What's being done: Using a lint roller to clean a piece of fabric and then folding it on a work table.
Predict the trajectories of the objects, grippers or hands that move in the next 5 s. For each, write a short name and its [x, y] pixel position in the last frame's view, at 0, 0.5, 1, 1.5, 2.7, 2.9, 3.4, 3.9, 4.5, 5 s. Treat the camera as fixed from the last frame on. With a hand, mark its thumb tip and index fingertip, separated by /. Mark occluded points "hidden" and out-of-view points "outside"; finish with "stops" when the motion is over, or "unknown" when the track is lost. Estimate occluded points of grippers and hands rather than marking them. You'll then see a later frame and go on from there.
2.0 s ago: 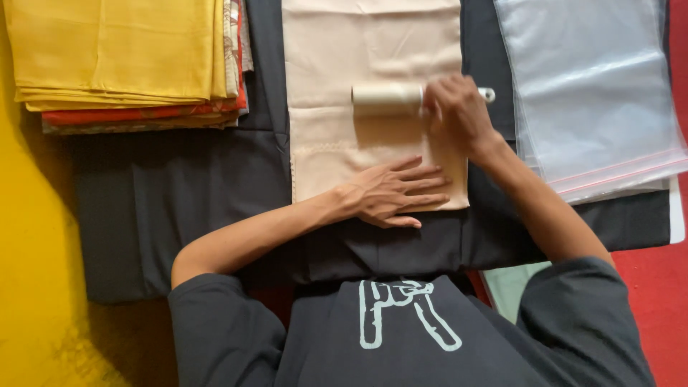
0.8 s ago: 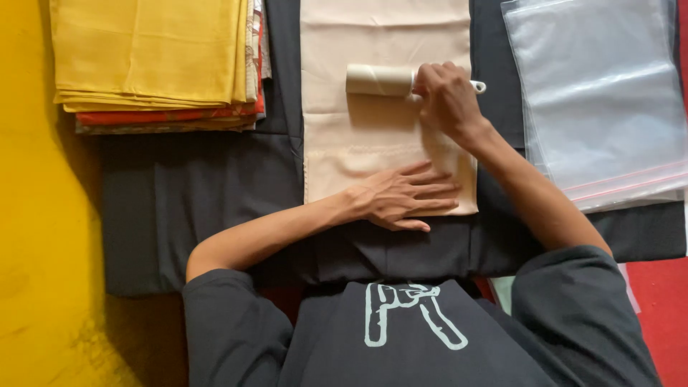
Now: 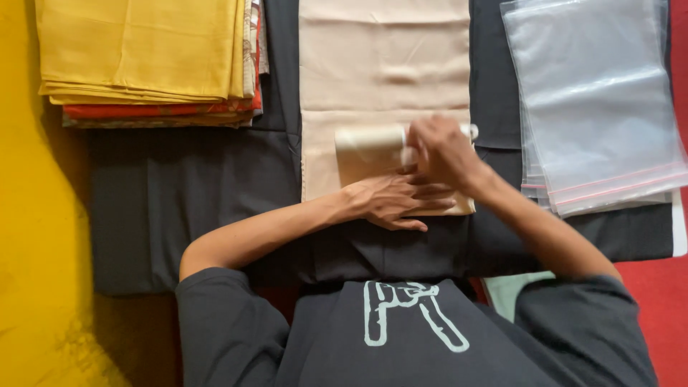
white lint roller: [400, 138] [389, 113] [379, 99] [361, 91] [355, 99] [366, 140] [366, 143] [368, 143] [382, 142] [388, 122]
right hand: [417, 140]/[415, 142] [407, 128]/[407, 123] [396, 113]/[395, 108] [377, 100]/[377, 98] [372, 110]/[374, 107] [378, 141]/[382, 139] [378, 141]/[381, 139] [383, 144]/[385, 138] [399, 140]/[397, 137] [402, 130]/[404, 129]

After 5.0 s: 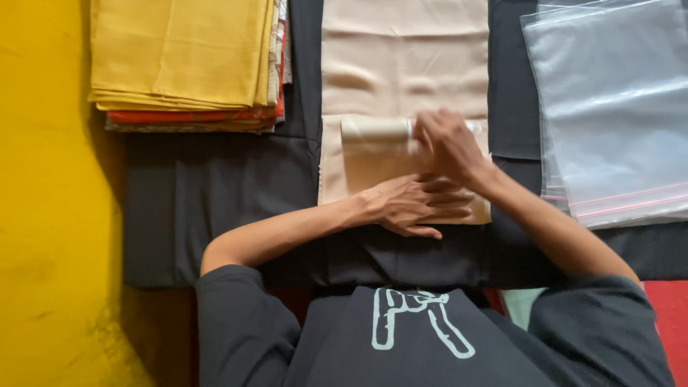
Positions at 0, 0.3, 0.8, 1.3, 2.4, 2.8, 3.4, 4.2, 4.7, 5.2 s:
white lint roller: [405, 129] [410, 101] [411, 129] [414, 150] [426, 139] [432, 88] [431, 97] [521, 172] [497, 192] [495, 177]
left hand: [440, 237]/[467, 214] [442, 241]/[470, 217] [439, 240]/[469, 215] [438, 242]/[467, 218] [436, 242]/[465, 218] [436, 242]/[467, 220] [439, 243]/[470, 218] [442, 143]/[447, 135] [464, 163]/[458, 136] [459, 164]/[451, 137]
right hand: [420, 137]/[421, 135] [423, 111]/[425, 108] [426, 134]/[428, 132] [433, 149]/[433, 149] [441, 145]/[442, 143] [450, 101]/[447, 98] [445, 107]/[448, 104] [539, 178]/[536, 178] [521, 200]/[506, 192] [514, 186]/[506, 182]

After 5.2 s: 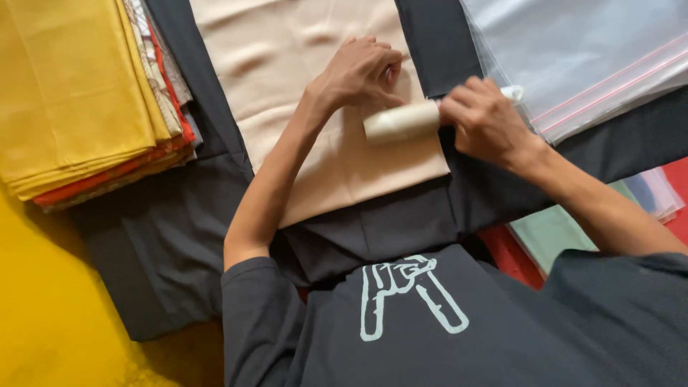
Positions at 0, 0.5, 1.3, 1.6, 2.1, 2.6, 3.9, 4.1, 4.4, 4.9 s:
white lint roller: [435, 114] [430, 116] [432, 135] [438, 158] [439, 179] [432, 165] [392, 157] [394, 177] [377, 139] [371, 138]
left hand: [402, 108]/[382, 82] [399, 109]/[382, 89] [403, 114]/[383, 89] [406, 118]/[383, 88] [406, 116]/[385, 89] [409, 115]/[386, 89] [343, 135]/[347, 97] stops
right hand: [460, 116]/[448, 116] [452, 113]/[443, 115] [459, 137]/[446, 139] [462, 154]/[447, 156] [466, 172]/[451, 173] [456, 163]/[443, 161] [414, 162]/[401, 158] [419, 175]/[401, 172] [397, 146]/[386, 142] [385, 142]/[381, 142]

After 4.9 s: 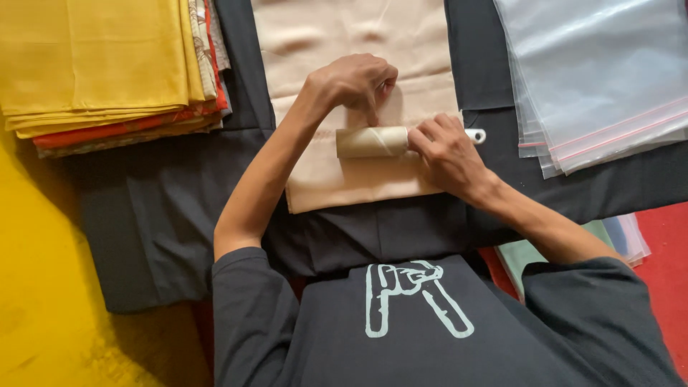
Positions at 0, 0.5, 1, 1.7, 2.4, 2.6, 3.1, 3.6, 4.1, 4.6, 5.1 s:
white lint roller: [403, 140] [408, 136] [410, 148] [407, 137] [355, 142] [342, 139] [341, 141] [342, 165] [349, 151] [349, 172] [346, 190]
left hand: [369, 131]/[379, 96] [370, 128]/[380, 97] [371, 129]/[381, 96] [373, 127]/[381, 97] [309, 139]/[315, 102] [305, 140]/[309, 104] [308, 137]/[311, 102] [309, 147]/[313, 101] [312, 145]/[313, 102] stops
right hand: [416, 146]/[414, 145] [423, 144]/[418, 144] [431, 152]/[420, 152] [421, 142]/[416, 142] [379, 144]/[363, 142] [361, 152]/[348, 139] [363, 145]/[347, 138] [365, 161]/[347, 158] [372, 148]/[354, 146] [378, 173]/[353, 168] [376, 190]/[348, 182]

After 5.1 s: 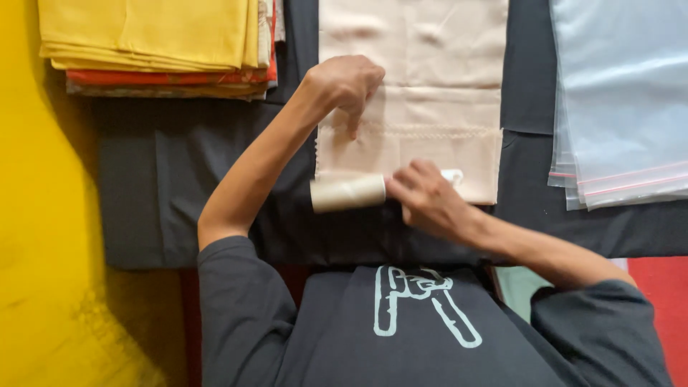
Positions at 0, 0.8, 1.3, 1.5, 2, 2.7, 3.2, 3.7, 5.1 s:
white lint roller: [381, 188] [388, 156] [390, 158] [389, 182] [410, 199] [552, 144] [551, 112] [505, 97] [445, 68]
left hand: [347, 139]/[362, 100] [351, 136]/[365, 96] [365, 135]/[368, 94] [366, 143]/[370, 91] [369, 143]/[369, 96] [427, 236]/[464, 187] [427, 239]/[465, 197] [451, 218]/[483, 197] [446, 218]/[482, 193]
right hand: [410, 194]/[386, 180] [405, 168]/[396, 164] [414, 174]/[398, 156] [412, 186]/[396, 172] [436, 200]/[420, 192] [572, 154]/[567, 153] [563, 125]/[564, 120] [523, 99]/[517, 101] [463, 74]/[461, 78]

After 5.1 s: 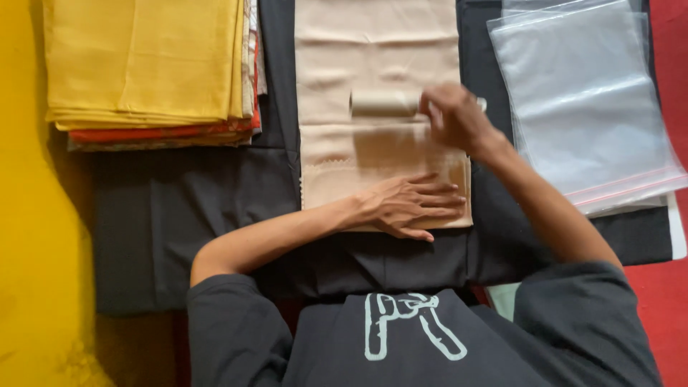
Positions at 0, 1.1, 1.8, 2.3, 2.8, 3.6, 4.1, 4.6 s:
white lint roller: [413, 103] [373, 98] [356, 122] [477, 102] [527, 121] stops
peach satin fabric: [380, 116] [380, 116] [380, 116] [380, 116] [386, 115] [383, 80] stops
left hand: [431, 238]/[461, 212] [431, 234]/[461, 204] [432, 237]/[462, 208] [431, 240]/[461, 208] [342, 239]/[354, 212] [306, 91]/[310, 86] [314, 117]/[302, 76] [307, 104]/[292, 76]
right hand: [430, 107]/[429, 111] [383, 109]/[389, 109] [374, 122]/[371, 122] [482, 111]/[480, 103] [497, 181]/[498, 161] [469, 104]/[475, 75] [460, 109]/[470, 75] [470, 108]/[480, 85]

